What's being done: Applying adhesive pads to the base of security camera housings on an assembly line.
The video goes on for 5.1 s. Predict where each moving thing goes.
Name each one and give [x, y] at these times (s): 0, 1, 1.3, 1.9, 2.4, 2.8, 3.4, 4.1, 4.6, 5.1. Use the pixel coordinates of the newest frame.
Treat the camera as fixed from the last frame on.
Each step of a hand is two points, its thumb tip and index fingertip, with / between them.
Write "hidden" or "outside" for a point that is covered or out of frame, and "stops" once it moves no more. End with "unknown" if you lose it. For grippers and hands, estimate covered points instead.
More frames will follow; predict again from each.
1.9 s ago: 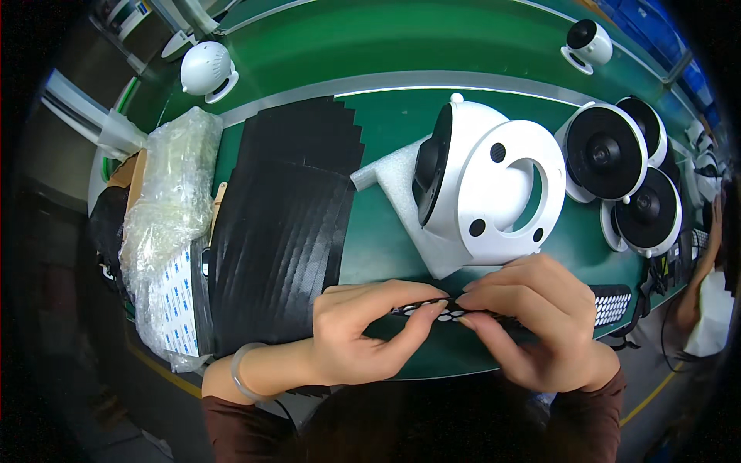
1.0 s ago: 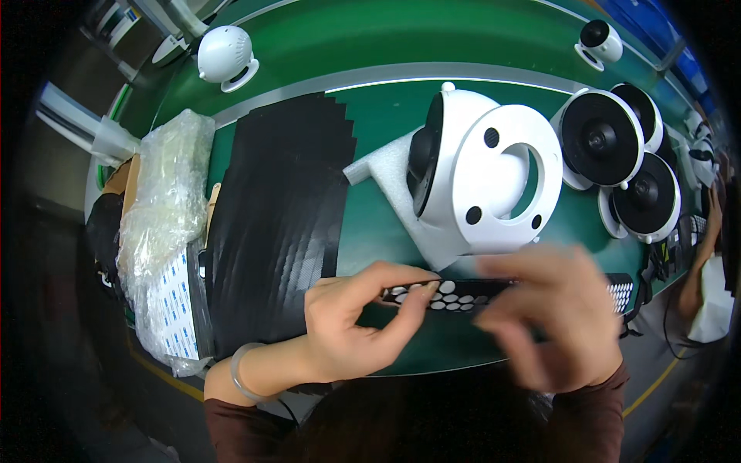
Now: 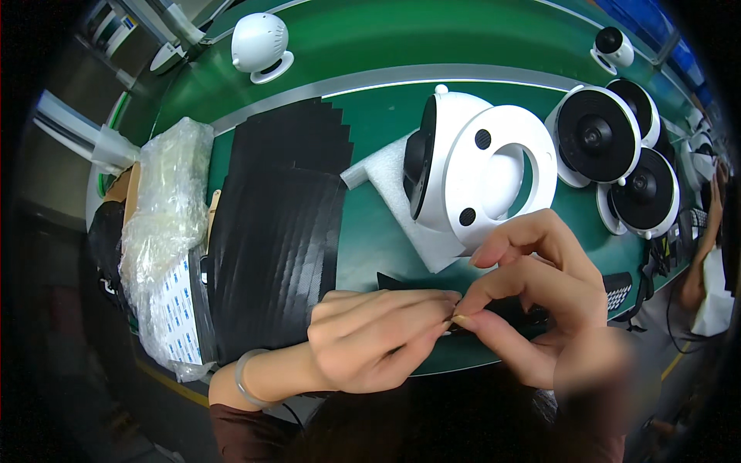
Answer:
white camera housing with ring base: [480, 171] [480, 171] [480, 171] [480, 171] [502, 164] [499, 168] [504, 160] outside [240, 103] [240, 103]
white camera housing with ring base: [262, 45] [262, 45] [262, 45] [262, 45] [262, 45] [262, 45] [262, 45] [262, 45] [462, 1] outside
black strip of adhesive pads: [500, 310] [519, 295] [517, 292] [517, 293] [517, 290] [519, 290] [523, 294] [503, 293] [504, 295] [488, 282]
small round black pad: [453, 321] [547, 166] [544, 165] [543, 166] [544, 169] [541, 168] [545, 160] hidden hidden hidden
left hand: [435, 315]/[444, 303] [419, 289]/[437, 242] [419, 283]/[438, 245] [416, 284]/[436, 249] [411, 285]/[432, 250] [406, 289]/[430, 253] [436, 321]/[427, 279] [462, 320]/[455, 283] [463, 300]/[463, 262] [459, 283]/[456, 259]
right hand: [471, 320]/[472, 304] [556, 164]/[553, 163] [553, 163]/[552, 162] [549, 162]/[551, 164] [551, 165]/[551, 164] [543, 165]/[553, 168] [462, 152]/[449, 126] [431, 44]/[401, 47] [495, 27]/outside outside

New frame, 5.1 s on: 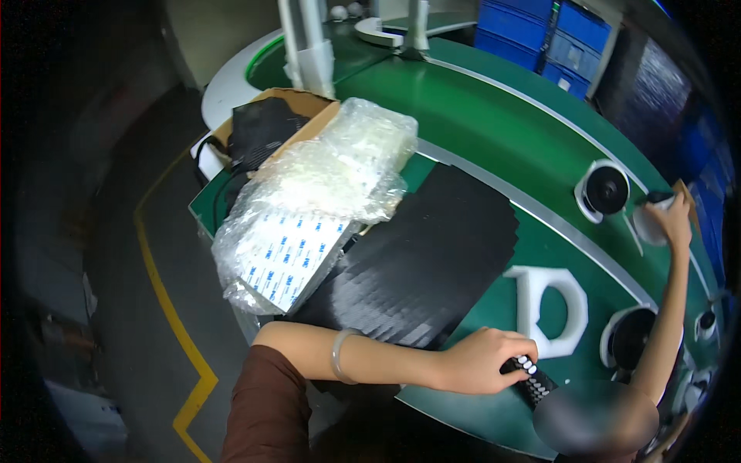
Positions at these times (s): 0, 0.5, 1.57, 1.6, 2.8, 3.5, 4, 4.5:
white camera housing with ring base: [656, 218] [579, 311] [580, 301] stops
black strip of adhesive pads: [536, 385] [556, 395] [538, 391] [536, 393] [539, 394] [556, 395] [563, 407] [539, 389]
smartwatch with beige strap: [351, 244] [351, 244] [357, 252] [357, 252] [301, 233] [267, 245] stops
left hand: [522, 377]/[530, 362] [515, 371]/[524, 353] [530, 369]/[542, 352] [530, 367]/[543, 350] [545, 367]/[554, 342] [541, 364]/[542, 353] [539, 376]/[543, 366] [515, 367]/[521, 361]
right hand: [651, 207]/[678, 188] [577, 271]/[571, 255] [366, 248]/[371, 232] [366, 252]/[370, 234] [308, 255]/[310, 218] [558, 362]/[554, 334] [573, 398]/[582, 382] [542, 392]/[556, 374]

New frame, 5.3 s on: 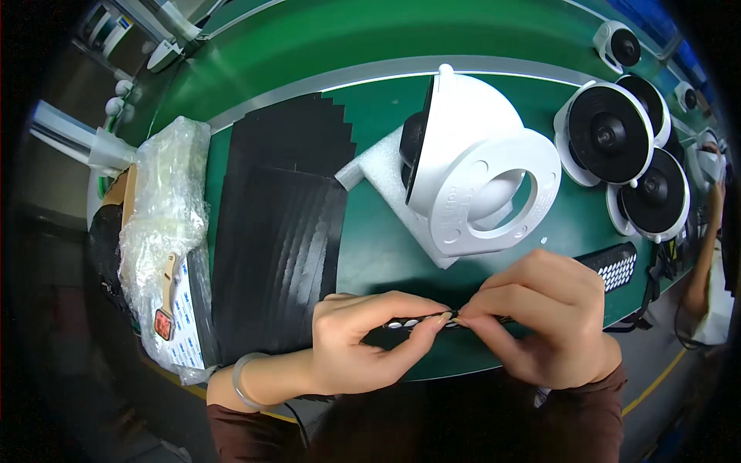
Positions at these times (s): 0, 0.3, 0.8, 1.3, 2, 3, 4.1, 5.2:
white camera housing with ring base: [477, 162] [477, 162] [477, 162] [496, 175] [507, 173] [504, 185] stops
black strip of adhesive pads: [500, 313] [508, 318] [505, 292] [516, 294] [516, 293] [536, 316] [532, 325] [537, 298]
small round black pad: hidden [459, 309] [537, 247] [514, 235] [502, 246] [477, 249] stops
left hand: [437, 319]/[440, 307] [437, 314]/[437, 302] [427, 283]/[426, 244] [455, 283]/[459, 251] [483, 273]/[489, 253] [479, 336]/[484, 308] [468, 321]/[470, 312] [463, 305]/[473, 256]
right hand: [477, 318]/[480, 307] [483, 314]/[485, 301] [547, 250]/[550, 244] [551, 235]/[559, 224] [532, 246]/[539, 235] [519, 323]/[523, 307] [504, 318]/[511, 309] [572, 219]/[575, 217]

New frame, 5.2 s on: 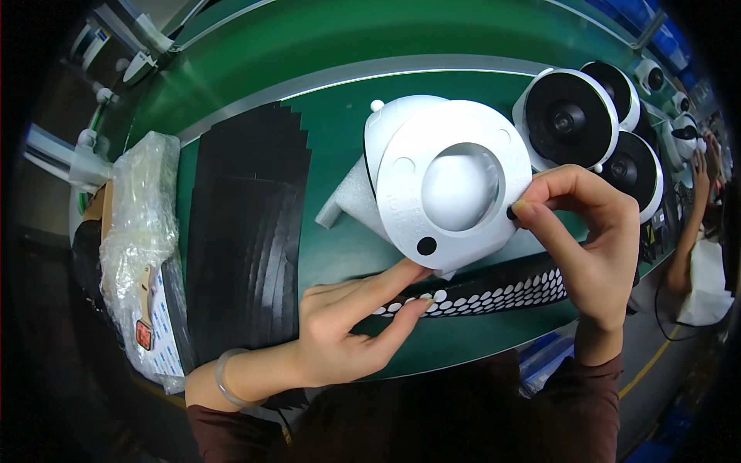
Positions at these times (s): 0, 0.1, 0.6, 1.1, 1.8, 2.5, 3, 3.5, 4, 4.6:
black strip of adhesive pads: [492, 291] [491, 289] [495, 301] [493, 317] [493, 315] [489, 313] [494, 314] [491, 319] [473, 297] [474, 291]
small round black pad: hidden hidden hidden hidden hidden hidden [446, 327] [442, 316] [444, 153] [427, 169]
left hand: [417, 302]/[420, 252] [418, 301]/[420, 253] [423, 307]/[428, 292] [424, 320]/[423, 308] [421, 319]/[421, 307] [417, 312]/[422, 293] [416, 322]/[429, 306] [418, 319]/[423, 311] [408, 299]/[346, 177] [412, 293]/[390, 196]
right hand: [521, 209]/[525, 206] [518, 206]/[527, 199] [531, 271]/[544, 232] [465, 313]/[462, 303] [462, 310]/[464, 301] [463, 320]/[465, 307] [462, 331]/[466, 326] [462, 315]/[467, 307] [470, 161]/[477, 153] [439, 158]/[452, 153]

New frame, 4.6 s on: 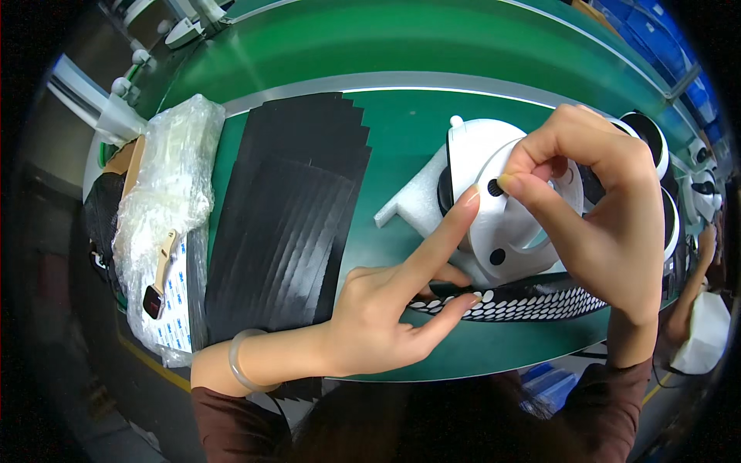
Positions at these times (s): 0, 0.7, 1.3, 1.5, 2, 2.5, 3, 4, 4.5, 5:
white camera housing with ring base: [504, 197] [504, 197] [504, 197] [504, 197] [504, 197] [504, 197] [504, 197] [513, 195] [412, 7] [451, 24]
black strip of adhesive pads: [523, 302] [514, 320] [504, 331] [503, 330] [500, 331] [498, 332] [529, 293] [540, 299] [511, 307] [524, 307]
small round black pad: [498, 257] [498, 257] [498, 257] [498, 257] [498, 257] [498, 257] [498, 257] [483, 249] hidden hidden
small round black pad: [496, 188] [487, 177] [487, 177] [487, 177] [487, 177] [487, 177] [487, 177] [473, 178] hidden hidden
left hand: [460, 300]/[467, 206] [460, 315]/[467, 301] [467, 326]/[467, 312] [464, 326]/[466, 311] [465, 330]/[468, 314] [462, 322]/[463, 302] [453, 309]/[448, 210] [458, 304]/[445, 281] [471, 311]/[442, 305] [455, 311]/[440, 304]
right hand: [519, 180]/[532, 179] [521, 312]/[526, 289] [509, 323]/[516, 308] [508, 322]/[514, 307] [507, 321]/[514, 308] [530, 320]/[534, 309] [572, 169]/[568, 170] [516, 154]/[499, 136] [445, 43]/[439, 42] [472, 76]/[466, 71]

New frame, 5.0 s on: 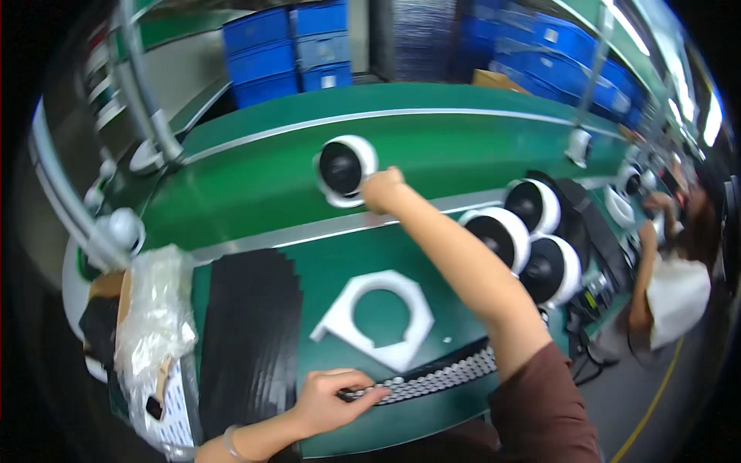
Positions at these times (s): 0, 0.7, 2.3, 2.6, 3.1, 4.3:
white camera housing with ring base: [346, 169] [366, 162] [453, 154] stops
white camera housing with ring base: [125, 229] [125, 229] [125, 229] [125, 229] [125, 229] [212, 194]
black strip of adhesive pads: [440, 375] [428, 380] [464, 361] [460, 374] [429, 363] [396, 379]
right hand: [374, 204]/[371, 199] [380, 185]/[370, 129] [437, 368]/[426, 353] [444, 377]/[433, 357] [426, 343]/[423, 322] [214, 209]/[219, 154]

